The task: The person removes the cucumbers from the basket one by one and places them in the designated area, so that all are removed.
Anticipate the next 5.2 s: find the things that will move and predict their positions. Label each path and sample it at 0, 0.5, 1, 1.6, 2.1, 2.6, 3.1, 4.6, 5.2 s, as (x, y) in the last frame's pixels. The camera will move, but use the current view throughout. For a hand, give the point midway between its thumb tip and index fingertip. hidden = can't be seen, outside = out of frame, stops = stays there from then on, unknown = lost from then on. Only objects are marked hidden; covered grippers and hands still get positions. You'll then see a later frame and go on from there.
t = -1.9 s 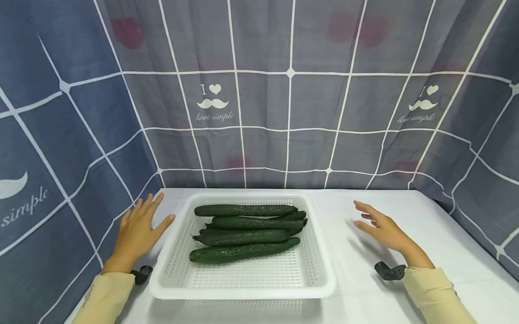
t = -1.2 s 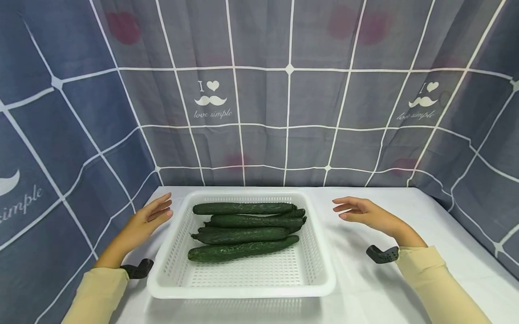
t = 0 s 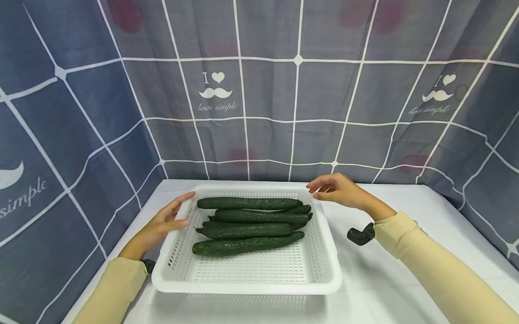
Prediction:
dark green cucumber: (249, 203) (249, 203) (249, 203) (249, 203) (249, 203) (250, 204) (249, 205) (250, 188) (256, 181)
right hand: (310, 194) (292, 193) (284, 190) (268, 197) (260, 204) (257, 205) (252, 209) (258, 189) (268, 182)

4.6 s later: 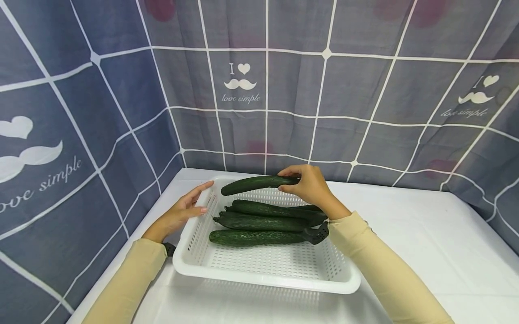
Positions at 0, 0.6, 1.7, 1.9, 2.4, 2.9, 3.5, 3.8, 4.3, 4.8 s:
dark green cucumber: (270, 182) (276, 175) (300, 177) (307, 180) (323, 183) (336, 189) (356, 192) (365, 193) (375, 194) (381, 195)
right hand: (277, 183) (288, 176) (321, 180) (327, 183) (344, 186) (358, 194) (377, 196) (387, 197) (395, 197) (401, 198)

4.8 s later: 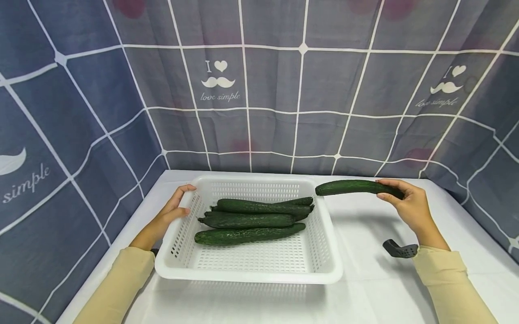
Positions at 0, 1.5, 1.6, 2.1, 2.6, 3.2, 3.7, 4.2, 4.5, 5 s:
dark green cucumber: (361, 186) (365, 201) (365, 203) (366, 206) stops
right hand: (380, 188) (373, 204) (372, 205) (371, 207) (371, 209) (372, 206) (370, 202) (361, 200) (354, 202) (345, 211)

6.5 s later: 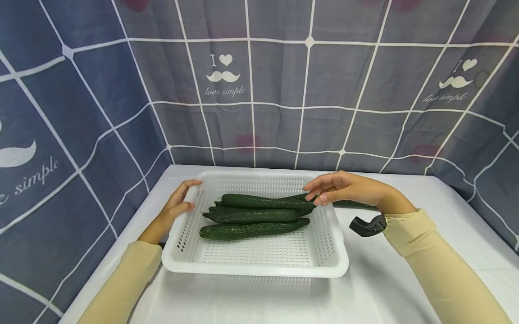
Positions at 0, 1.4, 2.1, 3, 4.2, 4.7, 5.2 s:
dark green cucumber: (268, 203) (268, 203) (268, 203) (267, 202) (269, 188) (271, 184) (275, 178)
right hand: (311, 198) (275, 186) (272, 200) (273, 204) (268, 188) (276, 184) (288, 177)

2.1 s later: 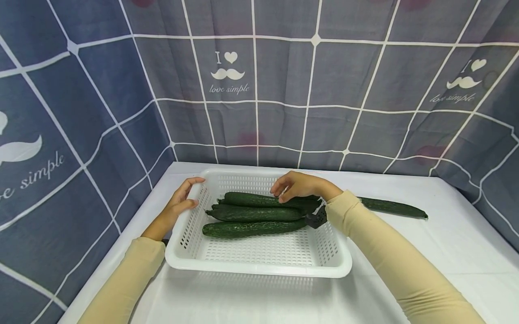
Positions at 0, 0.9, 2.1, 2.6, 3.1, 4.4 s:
dark green cucumber: (270, 202) (270, 201) (273, 187) (274, 183) (279, 177) (323, 182)
right hand: (275, 199) (276, 203) (272, 187) (279, 183) (292, 176) (345, 186)

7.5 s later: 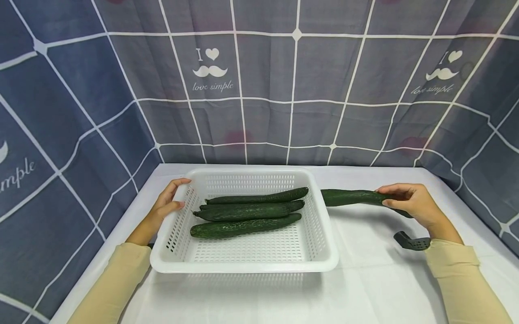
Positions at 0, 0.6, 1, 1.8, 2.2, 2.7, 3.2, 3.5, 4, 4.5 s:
dark green cucumber: (366, 197) (366, 197) (367, 199) (364, 202) (353, 205) stops
right hand: (381, 199) (374, 200) (373, 201) (369, 205) (369, 203) (365, 200) (355, 202) (349, 202) (341, 205) (328, 204)

